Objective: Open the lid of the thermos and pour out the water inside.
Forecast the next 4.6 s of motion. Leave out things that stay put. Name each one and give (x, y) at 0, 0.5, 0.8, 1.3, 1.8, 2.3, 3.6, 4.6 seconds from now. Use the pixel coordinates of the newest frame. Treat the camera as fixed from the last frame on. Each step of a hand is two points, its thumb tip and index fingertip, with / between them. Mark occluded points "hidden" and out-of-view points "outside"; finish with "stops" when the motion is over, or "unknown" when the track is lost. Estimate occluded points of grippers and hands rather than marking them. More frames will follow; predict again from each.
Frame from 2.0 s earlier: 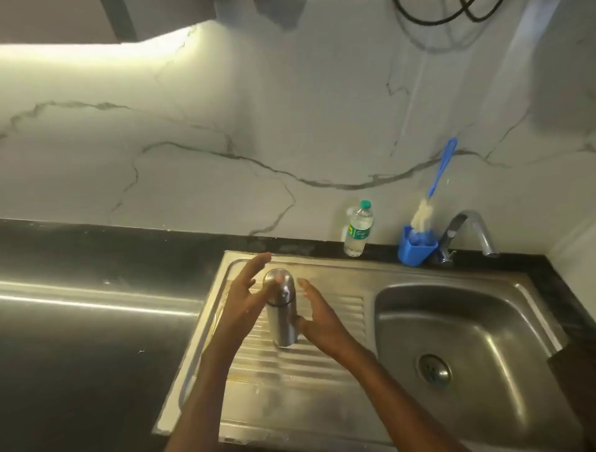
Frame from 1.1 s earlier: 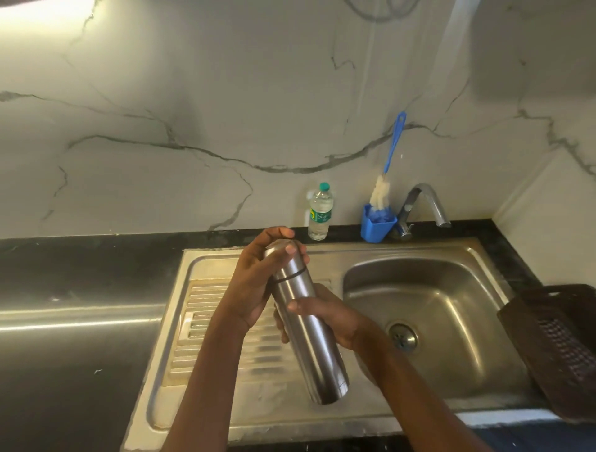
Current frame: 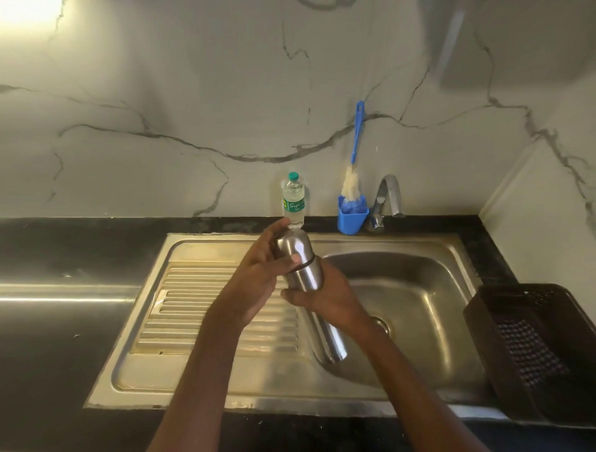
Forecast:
stainless steel thermos body: (317, 309) (301, 317) (268, 331) (234, 328) (265, 328) (341, 312) (301, 297) (336, 291)
steel thermos cup lid: (294, 248) (225, 275) (188, 314) (179, 313) stops
black thermos stopper: hidden (273, 263) (236, 283) (208, 281) (241, 269) (318, 250) (227, 311) (219, 318)
left hand: (303, 260)/(293, 226) (211, 268)/(223, 271) (204, 312)/(184, 303) (186, 319)/(176, 299) (229, 258)/(245, 251) (347, 252)/(327, 233) (233, 322)/(227, 304) (292, 312)/(286, 289)
right hand: (283, 296)/(295, 269) (265, 313)/(280, 285) (228, 330)/(245, 301) (196, 322)/(215, 296) (231, 317)/(239, 290) (308, 298)/(320, 267) (272, 308)/(290, 284) (319, 306)/(331, 275)

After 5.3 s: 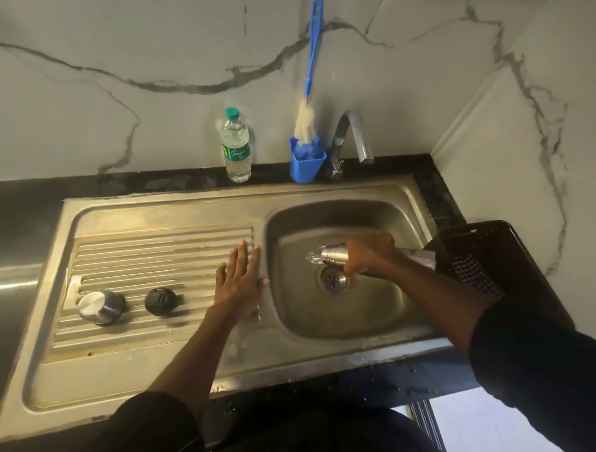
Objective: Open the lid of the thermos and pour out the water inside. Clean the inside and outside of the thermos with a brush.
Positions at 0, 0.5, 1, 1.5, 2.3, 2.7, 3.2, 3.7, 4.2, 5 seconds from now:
stainless steel thermos body: (380, 258) (390, 247) (362, 272) (345, 245) (186, 261) (182, 276) (178, 278) (182, 272) stops
left hand: (265, 276)/(254, 244) (264, 277)/(254, 245) (264, 277)/(254, 246) (263, 274)/(255, 246) (207, 265)/(176, 252) (205, 280)/(171, 261) (202, 279)/(152, 247) (189, 233)/(133, 200) (280, 227)/(265, 196) (279, 241)/(263, 211)
right hand: (356, 279)/(356, 258) (364, 281)/(369, 260) (316, 251)/(333, 265) (336, 240)/(320, 247) (259, 265)/(245, 298) (258, 277)/(248, 301) (248, 275)/(249, 285) (277, 251)/(277, 226) (328, 165)/(311, 140) (347, 53)/(339, 74)

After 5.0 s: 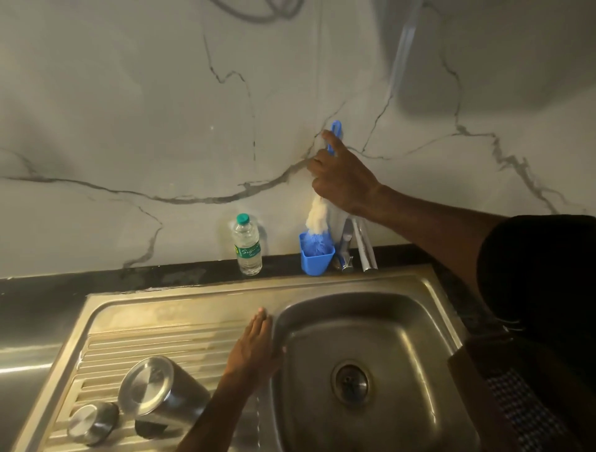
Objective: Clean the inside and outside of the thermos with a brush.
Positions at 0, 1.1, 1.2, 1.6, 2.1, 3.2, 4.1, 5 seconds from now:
stainless steel thermos body: (173, 396) (173, 396) (173, 396) (173, 396) (170, 386) (199, 295) (234, 321) (212, 316)
blue and white bottle brush: (319, 209) (331, 338) (326, 348) (323, 371) (322, 367) (295, 345) (308, 372) (290, 361)
left hand: (287, 343)/(271, 308) (252, 415)/(258, 397) (244, 432)/(251, 414) outside/(179, 451) (199, 382)/(157, 379) (195, 266)/(186, 274) (232, 290)/(226, 290) (205, 287)/(196, 286)
right hand: (346, 168)/(340, 185) (366, 375)/(373, 396) (363, 387)/(371, 413) (362, 406)/(353, 433) (352, 420)/(345, 439) (326, 374)/(327, 388) (325, 394)/(325, 413) (309, 374)/(302, 389)

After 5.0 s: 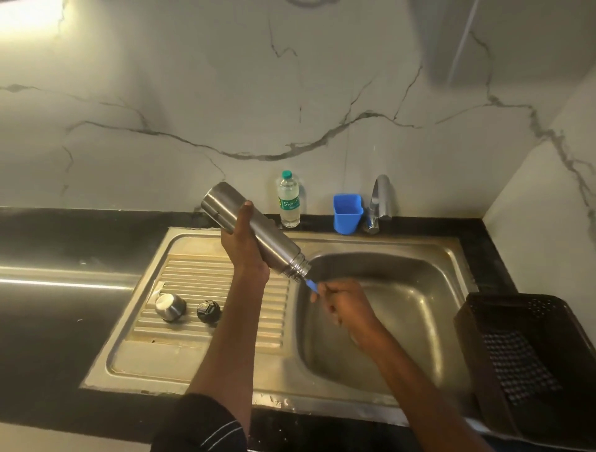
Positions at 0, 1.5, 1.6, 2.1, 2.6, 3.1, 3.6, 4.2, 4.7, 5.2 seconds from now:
stainless steel thermos body: (255, 231) (228, 236) (233, 235) (237, 240) (245, 238) (239, 242) (242, 243) (240, 239) (232, 247) (239, 246)
blue and white bottle brush: (310, 284) (292, 274) (293, 275) (302, 273) (299, 268) (306, 275) (304, 270) (305, 268) (305, 279) (306, 276)
left hand: (253, 207)/(247, 212) (218, 217)/(219, 224) (219, 215)/(220, 223) (229, 219)/(228, 228) (231, 220)/(230, 230) (230, 221)/(228, 231) (237, 222)/(235, 233) (230, 219)/(229, 230) (223, 227)/(223, 240) (231, 225)/(231, 238)
right hand: (321, 286)/(315, 295) (319, 283)/(315, 291) (319, 290)/(316, 292) (329, 282)/(325, 293) (323, 273)/(324, 283) (328, 290)/(332, 288) (320, 272)/(322, 284) (332, 282)/(332, 286) (332, 294)/(333, 293) (324, 291)/(327, 289)

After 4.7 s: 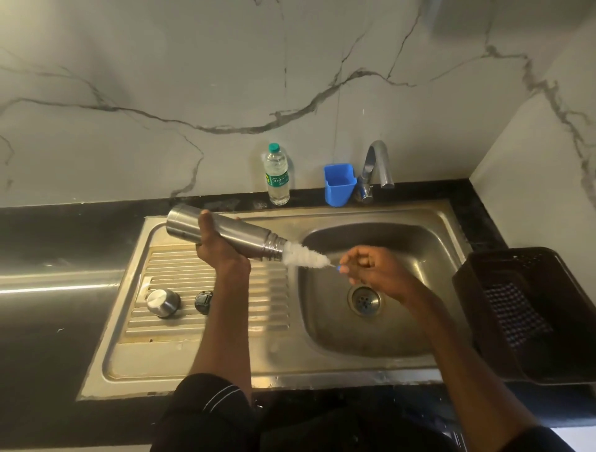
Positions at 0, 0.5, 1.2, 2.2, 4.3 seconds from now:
stainless steel thermos body: (226, 233) (233, 231) (232, 232) hidden (261, 264)
blue and white bottle brush: (311, 259) (311, 256) (309, 252) (324, 255) (311, 255)
right hand: (340, 271)/(342, 270) (332, 269)/(335, 267) (340, 252)/(343, 267) (360, 259)/(357, 267) (315, 272)/(314, 243)

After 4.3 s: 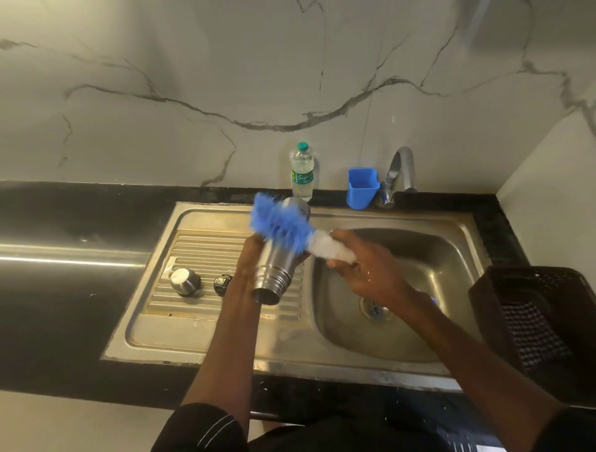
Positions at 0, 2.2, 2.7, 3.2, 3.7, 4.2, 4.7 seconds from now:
stainless steel thermos body: (280, 252) hidden hidden (289, 240) (290, 242) (292, 235) (285, 216)
blue and white bottle brush: (329, 247) (336, 249) (346, 226) (348, 222) (338, 244) (339, 241) (350, 225)
right hand: (331, 263)/(333, 236) (340, 254)/(342, 229) (344, 244)/(348, 221) (344, 244)/(349, 218) (339, 257)/(342, 230) (340, 257)/(345, 239) (353, 245)/(356, 208)

